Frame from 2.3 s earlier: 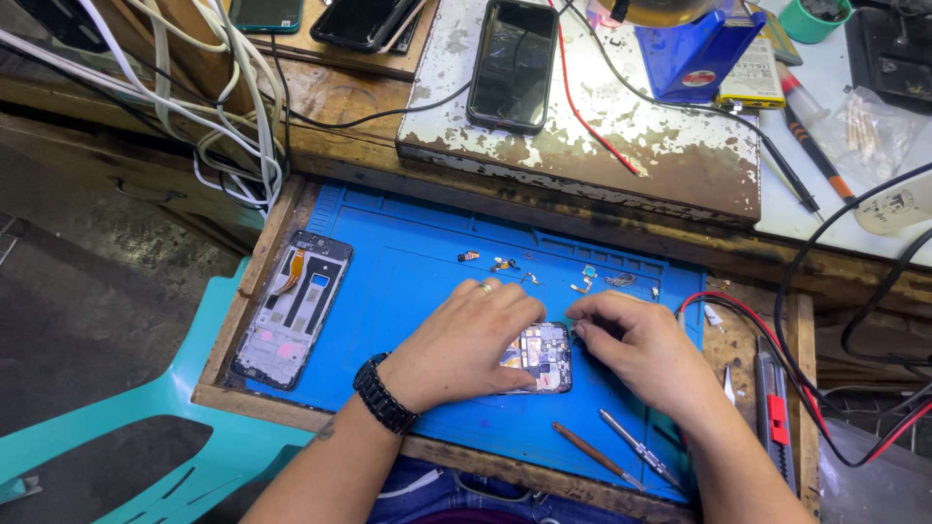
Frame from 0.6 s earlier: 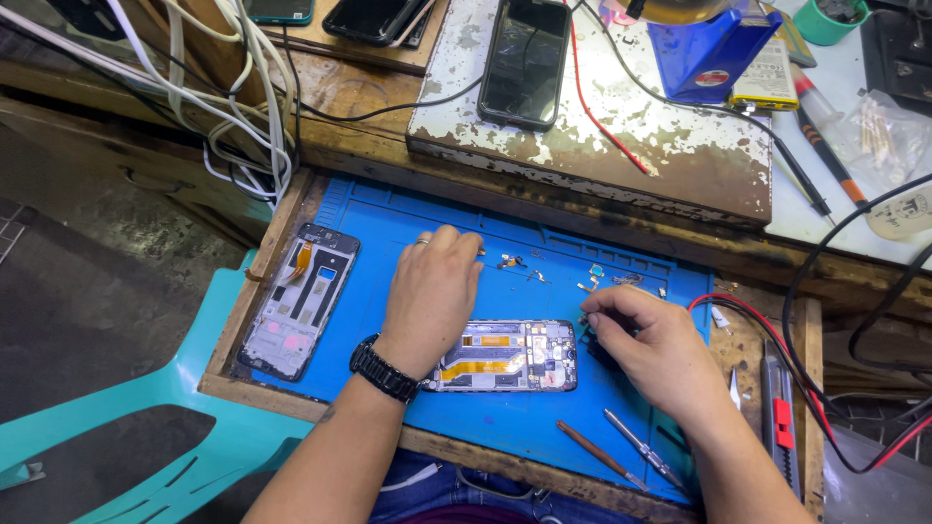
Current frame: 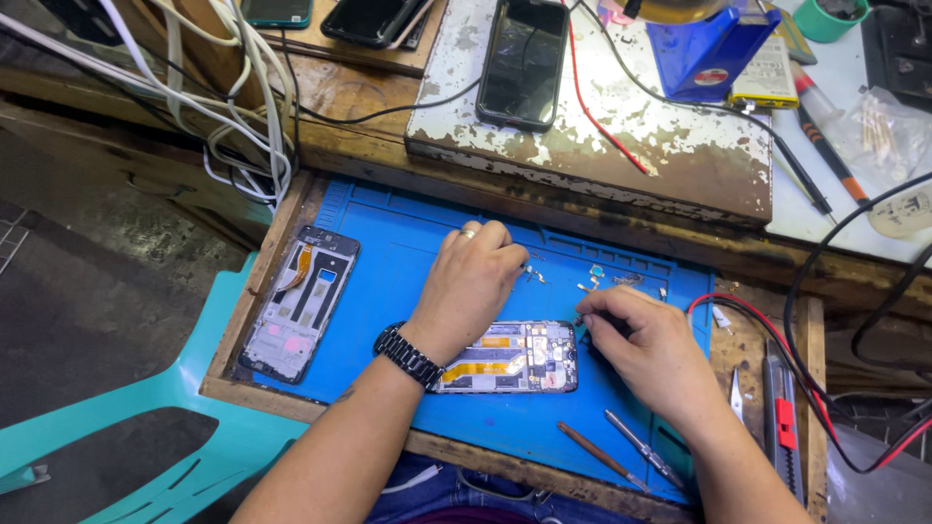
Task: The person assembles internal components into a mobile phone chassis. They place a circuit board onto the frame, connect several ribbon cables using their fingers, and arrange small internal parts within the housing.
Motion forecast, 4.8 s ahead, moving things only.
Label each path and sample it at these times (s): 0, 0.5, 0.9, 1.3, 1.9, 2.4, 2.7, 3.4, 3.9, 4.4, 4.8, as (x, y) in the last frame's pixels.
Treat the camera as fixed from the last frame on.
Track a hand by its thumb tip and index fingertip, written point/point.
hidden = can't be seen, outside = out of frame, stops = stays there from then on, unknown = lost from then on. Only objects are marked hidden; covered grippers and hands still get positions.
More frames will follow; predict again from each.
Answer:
small square silver-edged camera module: (520, 275) (522, 285) (544, 310) (566, 317) (570, 313) (566, 325) (566, 319) (570, 313) (572, 312) (571, 312) hidden
left hand: (517, 272)/(517, 270) (521, 297)/(519, 283) (536, 315)/(538, 306) (542, 331)/(549, 324) (541, 334)/(549, 328) (541, 336)/(547, 330) (540, 335)/(553, 329) (542, 331)/(559, 325) (538, 332)/(556, 327) (550, 331)/(540, 326) (553, 337)/(540, 329)
right hand: (591, 321)/(585, 309) (590, 314)/(583, 298) (588, 315)/(579, 302) (582, 320)/(572, 304) (590, 315)/(587, 296) (559, 336)/(557, 315) (565, 329)/(562, 306) (586, 322)/(582, 297) (582, 325)/(576, 302) (575, 323)/(571, 302) (576, 319)/(570, 299)

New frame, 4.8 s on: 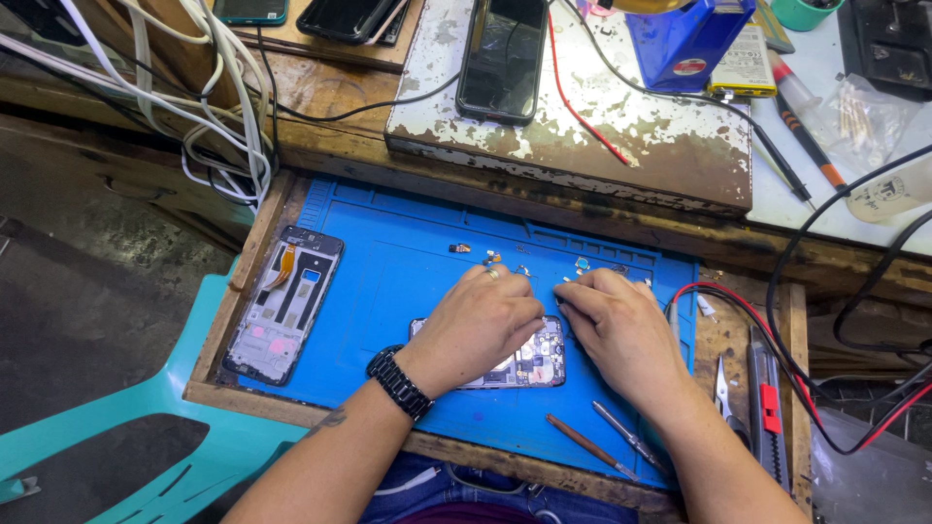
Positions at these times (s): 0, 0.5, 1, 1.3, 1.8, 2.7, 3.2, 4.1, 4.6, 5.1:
left hand: (542, 331)/(530, 324) (560, 341)/(542, 342) (563, 343)/(541, 343) (554, 337)/(553, 329) (532, 357)/(553, 346) (517, 334)/(542, 314) (538, 326)/(550, 302) (543, 333)/(553, 317) (470, 269)/(468, 261) (454, 266)/(448, 248)
right hand: (566, 313)/(560, 293) (566, 315)/(561, 297) (565, 314)/(560, 296) (565, 316)/(559, 295) (566, 314)/(560, 293) (573, 308)/(567, 294) (565, 331)/(557, 319) (564, 329)/(559, 323) (582, 318)/(571, 309) (564, 323)/(560, 313)

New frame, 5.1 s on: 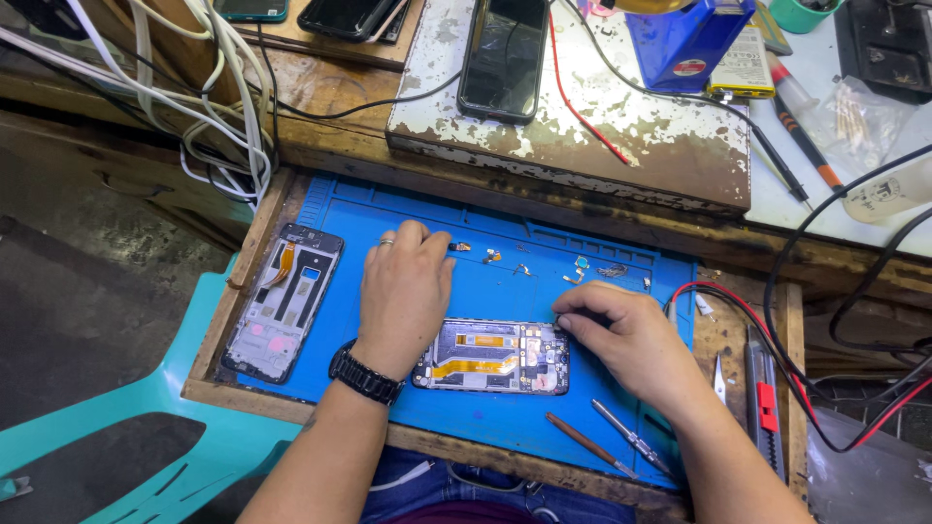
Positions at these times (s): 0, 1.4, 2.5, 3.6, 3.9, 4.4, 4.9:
left hand: (453, 264)/(448, 247) (457, 267)/(447, 251) (513, 350)/(522, 338) (510, 358)/(536, 349) (506, 349)/(537, 331) (504, 341)/(526, 325) (473, 299)/(494, 282)
right hand: (563, 322)/(559, 312) (558, 343)/(554, 331) (553, 341)/(549, 329) (567, 319)/(560, 308) (576, 339)/(561, 327) (585, 364)/(550, 346) (562, 360)/(553, 346)

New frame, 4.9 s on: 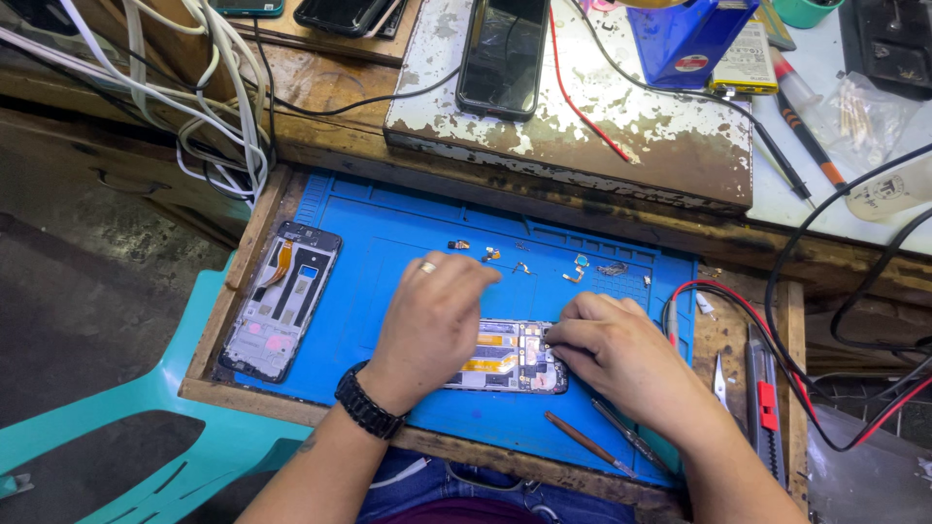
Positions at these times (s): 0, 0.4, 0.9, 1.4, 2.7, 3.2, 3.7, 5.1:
left hand: (472, 297)/(493, 280) (440, 260)/(454, 246) (445, 269)/(459, 252) (448, 273)/(460, 253) (509, 356)/(543, 334) (507, 352)/(541, 332) (504, 348)/(536, 328) (430, 284)/(435, 271)
right hand: (562, 358)/(552, 344) (550, 351)/(556, 343) (548, 351)/(559, 345) (560, 359)/(549, 347) (593, 370)/(552, 336) (589, 369)/(542, 335) (582, 370)/(542, 339) (578, 375)/(541, 342)

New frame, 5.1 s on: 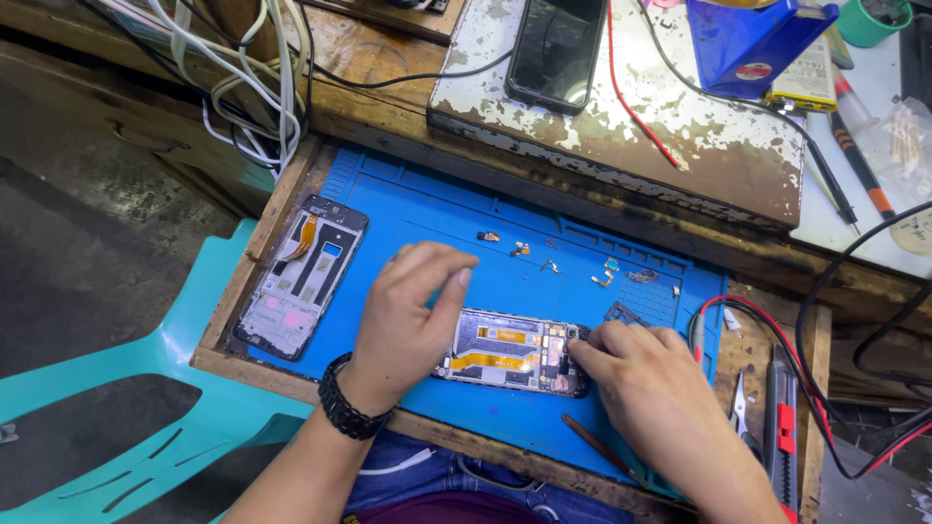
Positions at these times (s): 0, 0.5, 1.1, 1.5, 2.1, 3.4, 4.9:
left hand: (466, 275)/(472, 262) (498, 312)/(500, 285) (517, 395)/(538, 322) (518, 395)/(534, 327) stops
right hand: (605, 380)/(568, 343) (614, 391)/(570, 341) (606, 385)/(572, 344) (599, 385)/(568, 345) (572, 343)/(571, 328) (599, 378)/(569, 347) (609, 361)/(575, 334)

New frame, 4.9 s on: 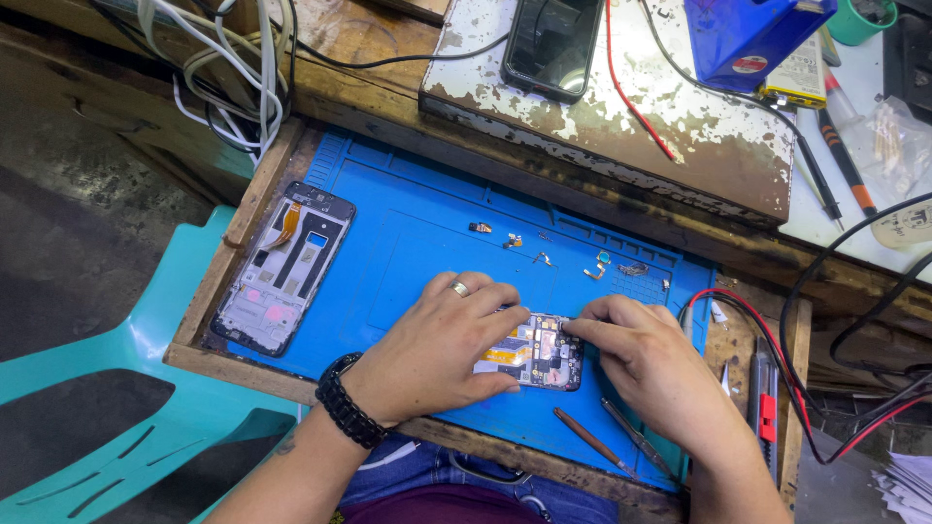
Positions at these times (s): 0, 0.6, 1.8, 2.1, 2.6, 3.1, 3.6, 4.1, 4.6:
small black camera module with copper connector: (481, 227) (481, 227) (530, 273) (584, 323) (592, 336) (590, 333) (587, 342) (571, 347) (569, 348)
left hand: (512, 392)/(526, 321) (510, 390)/(525, 320) (516, 279)/(518, 275) (572, 326)/(576, 326) (587, 346)/(586, 337) (585, 344)/(593, 325) (572, 355)/(572, 338) (543, 379)/(553, 361) (541, 380)/(550, 361)
right hand: (602, 355)/(568, 328) (595, 354)/(565, 326) (595, 339)/(586, 308) (601, 338)/(593, 326) (603, 341)/(599, 337) (603, 353)/(598, 332) (602, 360)/(605, 349) (587, 367)/(581, 355) (593, 367)/(580, 353)

